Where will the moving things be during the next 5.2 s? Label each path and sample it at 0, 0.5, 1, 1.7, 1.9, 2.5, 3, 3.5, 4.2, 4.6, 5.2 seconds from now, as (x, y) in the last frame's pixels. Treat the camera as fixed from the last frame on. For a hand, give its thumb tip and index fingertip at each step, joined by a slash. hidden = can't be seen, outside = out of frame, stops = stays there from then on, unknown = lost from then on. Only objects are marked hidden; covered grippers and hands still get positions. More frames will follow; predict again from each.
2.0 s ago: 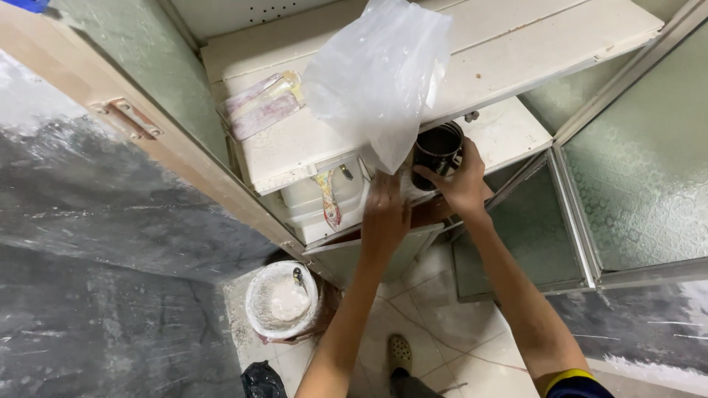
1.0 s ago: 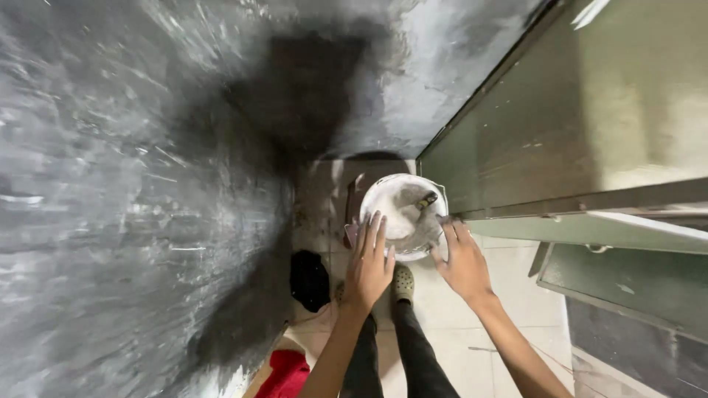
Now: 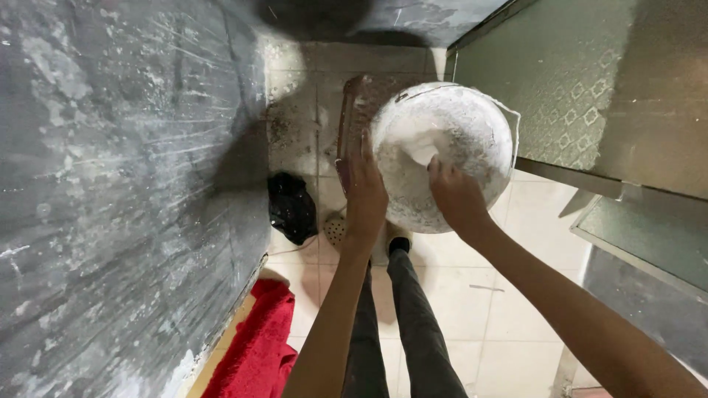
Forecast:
putty knife with black and yellow handle: (433, 163) (420, 159) (420, 160) (423, 186) (432, 149) (425, 166) (425, 172) (426, 181) (441, 194) (446, 163) (430, 151)
right hand: (447, 177)/(440, 158) (436, 180)/(430, 156) (435, 181)/(428, 159) (432, 195)/(433, 186) (439, 164)/(440, 149) (440, 180)/(431, 161) (438, 179)/(429, 164) (444, 187)/(431, 170) (451, 200)/(449, 198) (455, 172)/(461, 169) (433, 166)/(432, 155)

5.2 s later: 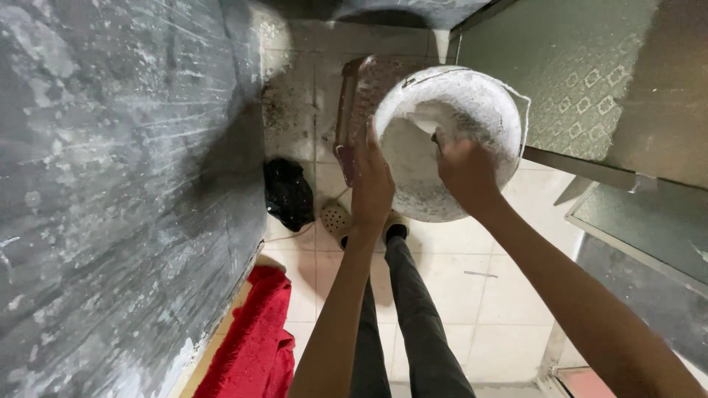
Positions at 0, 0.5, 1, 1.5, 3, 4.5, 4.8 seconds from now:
putty knife with black and yellow handle: (437, 136) (435, 143) (448, 146) (441, 136) (434, 138) (426, 140) (435, 165)
right hand: (440, 151)/(438, 140) (444, 158)/(438, 142) (459, 166)/(449, 148) (454, 154)/(448, 142) (442, 154)/(439, 139) (436, 158)/(433, 146) (448, 174)/(438, 159)

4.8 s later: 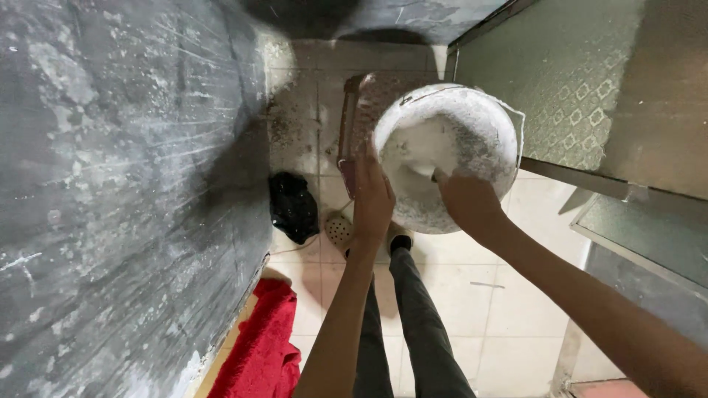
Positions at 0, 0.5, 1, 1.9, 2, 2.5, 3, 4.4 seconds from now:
putty knife with black and yellow handle: (435, 175) (432, 170) (441, 165) (439, 178) (453, 148) (443, 200) (449, 152) (437, 156)
right hand: (448, 184)/(438, 169) (445, 180)/(437, 166) (453, 180)/(441, 166) (457, 182)/(442, 170) (467, 172)/(452, 155) (456, 204)/(445, 192) (457, 163)/(459, 164) (446, 178)/(442, 163)

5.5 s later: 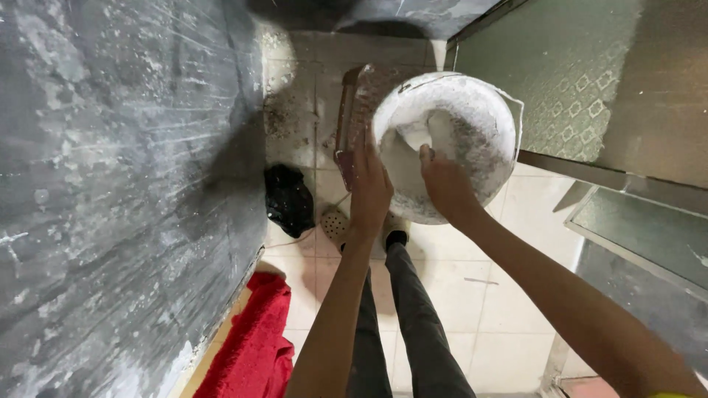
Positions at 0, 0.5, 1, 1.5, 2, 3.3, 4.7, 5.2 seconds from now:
white plaster bucket: (445, 148) (447, 152) (441, 154) (447, 152) (449, 154) (444, 152) (443, 153) (461, 156)
putty knife with black and yellow handle: (424, 148) (428, 157) (429, 161) (431, 164) (432, 176) (432, 183) (448, 166) (484, 143)
left hand: (379, 164)/(369, 128) (382, 167)/(369, 129) (378, 165)/(365, 129) (380, 163)/(367, 127) (380, 163)/(372, 125) (379, 163)/(371, 126) (380, 160)/(374, 124) (390, 172)/(384, 135)
right hand: (441, 167)/(431, 144) (448, 168)/(433, 150) (450, 165)/(431, 153) (454, 168)/(431, 156) (450, 179)/(430, 168) (445, 189)/(443, 187) (454, 174)/(463, 168) (485, 164)/(495, 137)

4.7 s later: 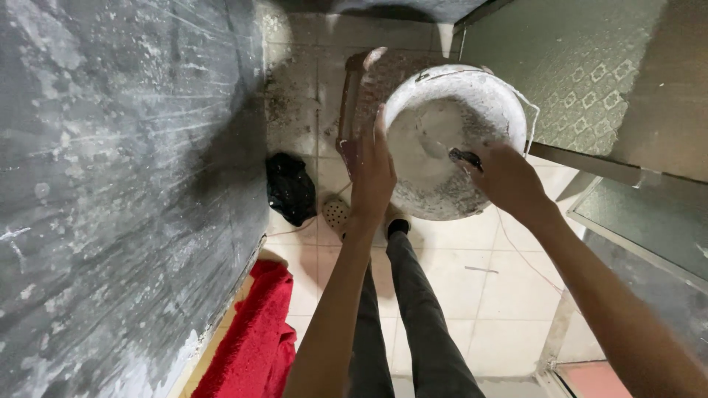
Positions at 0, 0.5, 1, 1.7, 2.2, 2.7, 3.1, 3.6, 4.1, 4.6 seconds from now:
white plaster bucket: (455, 142) (448, 140) (425, 118) stops
putty knife with black and yellow handle: (456, 155) (478, 128) (459, 111) stops
translucent plastic bag of white powder: hidden hidden hidden hidden hidden hidden hidden outside (474, 212) (423, 194)
left hand: (385, 148)/(380, 111) (397, 161)/(390, 123) (564, 271)/(583, 198) unknown
right hand: (461, 163)/(471, 156) (495, 153)/(506, 124) (633, 269)/(640, 263) unknown

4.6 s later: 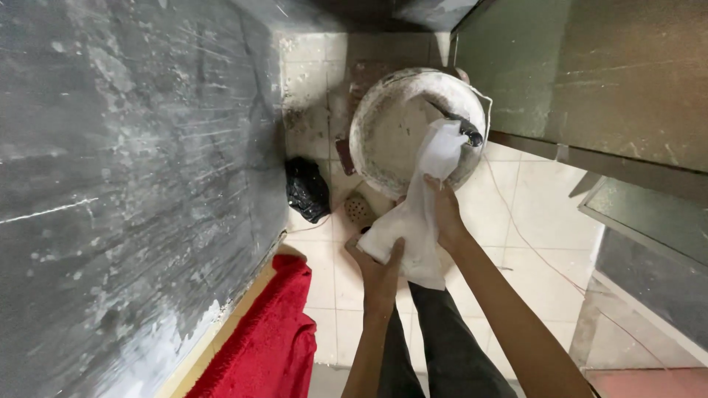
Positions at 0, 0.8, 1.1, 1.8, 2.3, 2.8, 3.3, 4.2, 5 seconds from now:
translucent plastic bag of white powder: (420, 210) (417, 222) (431, 235) (432, 234) (431, 231) (432, 226) (433, 234) (432, 231) (402, 232)
left hand: (401, 241)/(367, 232) (397, 254)/(371, 251) (414, 269)/(388, 264) (412, 261)/(391, 257) (412, 261)/(392, 259) (410, 254)/(390, 253) (413, 269)/(396, 262) (403, 258)/(385, 259) (360, 252)/(355, 261)
right hand: (421, 182)/(408, 184) (421, 188)/(411, 187) (435, 194)/(417, 203) (440, 190)/(428, 202) (433, 196)/(426, 209) (432, 190)/(427, 202) (433, 199)/(428, 212) (441, 203)/(426, 207) (419, 212)/(414, 212)

